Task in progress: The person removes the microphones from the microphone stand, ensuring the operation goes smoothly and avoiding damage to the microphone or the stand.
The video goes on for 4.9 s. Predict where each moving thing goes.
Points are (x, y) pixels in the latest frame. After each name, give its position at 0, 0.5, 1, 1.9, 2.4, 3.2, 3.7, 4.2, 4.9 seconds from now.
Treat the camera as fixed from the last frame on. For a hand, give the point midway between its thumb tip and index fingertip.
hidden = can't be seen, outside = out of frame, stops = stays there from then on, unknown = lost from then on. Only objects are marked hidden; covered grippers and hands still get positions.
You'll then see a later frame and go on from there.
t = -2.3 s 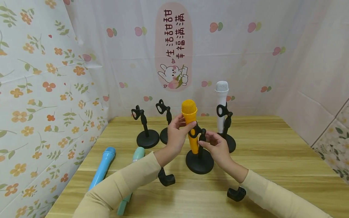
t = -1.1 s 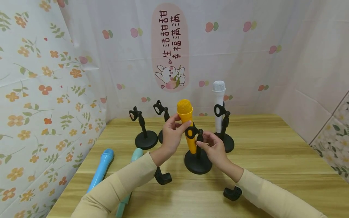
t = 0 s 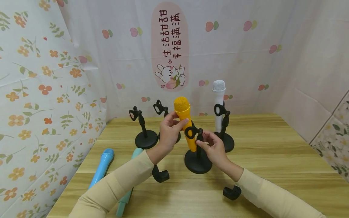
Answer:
yellow microphone: (187, 124) (185, 123) (184, 123) (178, 126) (177, 130) (172, 138) (171, 143) (168, 151) (164, 163)
black microphone stand: (198, 149) (198, 149) (198, 149) (199, 149) (199, 149) (199, 149) (200, 149) (201, 142) (196, 134)
left hand: (188, 115) (185, 114) (183, 114) (176, 113) (177, 116) (172, 120) (171, 125) (170, 131) (167, 143)
right hand: (200, 138) (200, 138) (200, 138) (201, 138) (201, 138) (202, 138) (203, 137) (205, 130) (199, 122)

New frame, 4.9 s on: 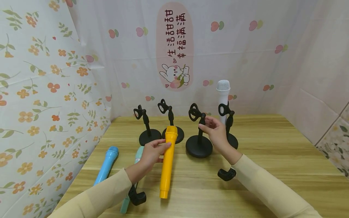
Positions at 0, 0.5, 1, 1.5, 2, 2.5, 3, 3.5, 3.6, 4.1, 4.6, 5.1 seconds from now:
yellow microphone: (168, 162) (167, 169) (165, 173) (165, 177) (165, 178) stops
left hand: (171, 142) (170, 148) (169, 153) (168, 157) (168, 159) (167, 160) (168, 160) (169, 160) (169, 160) (168, 159) stops

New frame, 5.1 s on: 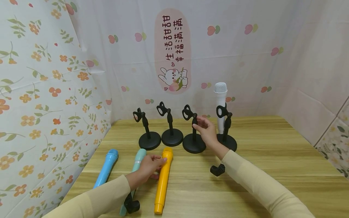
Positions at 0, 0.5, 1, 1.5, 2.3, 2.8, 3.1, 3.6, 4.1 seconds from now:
left hand: (165, 159) (164, 150) (170, 142) (182, 137) (203, 125) (213, 114) (216, 107) (217, 101) (220, 99)
right hand: (197, 121) (199, 124) (203, 127) (210, 128) (229, 124) (236, 119) (236, 119) (233, 119) (231, 119)

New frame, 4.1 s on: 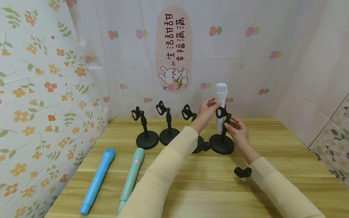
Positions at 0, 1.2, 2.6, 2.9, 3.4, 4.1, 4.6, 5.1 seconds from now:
white microphone: (220, 107) (220, 108) (224, 108) (223, 111) (221, 118) (222, 126) (222, 130) (221, 131)
black microphone stand: (224, 133) (224, 132) (227, 135) (227, 139) (226, 146) (226, 154) (227, 156) (226, 157)
left hand: (221, 99) (223, 100) (227, 100) (226, 104) (225, 111) (225, 119) (225, 123) (224, 124)
right hand: (230, 120) (228, 120) (234, 123) (233, 127) (232, 134) (232, 142) (233, 145) (232, 146)

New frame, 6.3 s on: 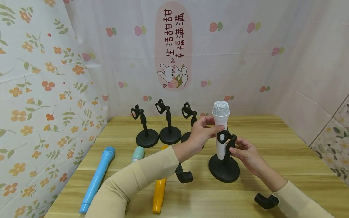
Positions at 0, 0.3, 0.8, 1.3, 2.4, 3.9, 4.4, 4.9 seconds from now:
white microphone: (221, 130) (221, 130) (221, 131) (221, 130) (221, 129) (218, 126) (209, 124) (209, 128)
left hand: (223, 123) (224, 123) (225, 122) (225, 122) (223, 121) (217, 119) (208, 114) (209, 117)

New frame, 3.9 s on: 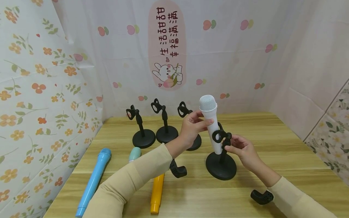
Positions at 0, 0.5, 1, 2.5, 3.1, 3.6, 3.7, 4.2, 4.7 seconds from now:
white microphone: (213, 125) (205, 122) (205, 126) (200, 146) (197, 159) (195, 166) (194, 168) (194, 173) (195, 180)
black microphone stand: (224, 154) (224, 153) (224, 153) (225, 151) (227, 141) (229, 133) (228, 132) (227, 126) (227, 122)
left hand: (213, 117) (203, 113) (205, 115) (203, 131) (200, 142) (197, 148) (196, 149) (196, 154) (198, 161)
right hand: (228, 144) (227, 144) (228, 143) (229, 141) (233, 130) (235, 122) (235, 121) (232, 115) (231, 111)

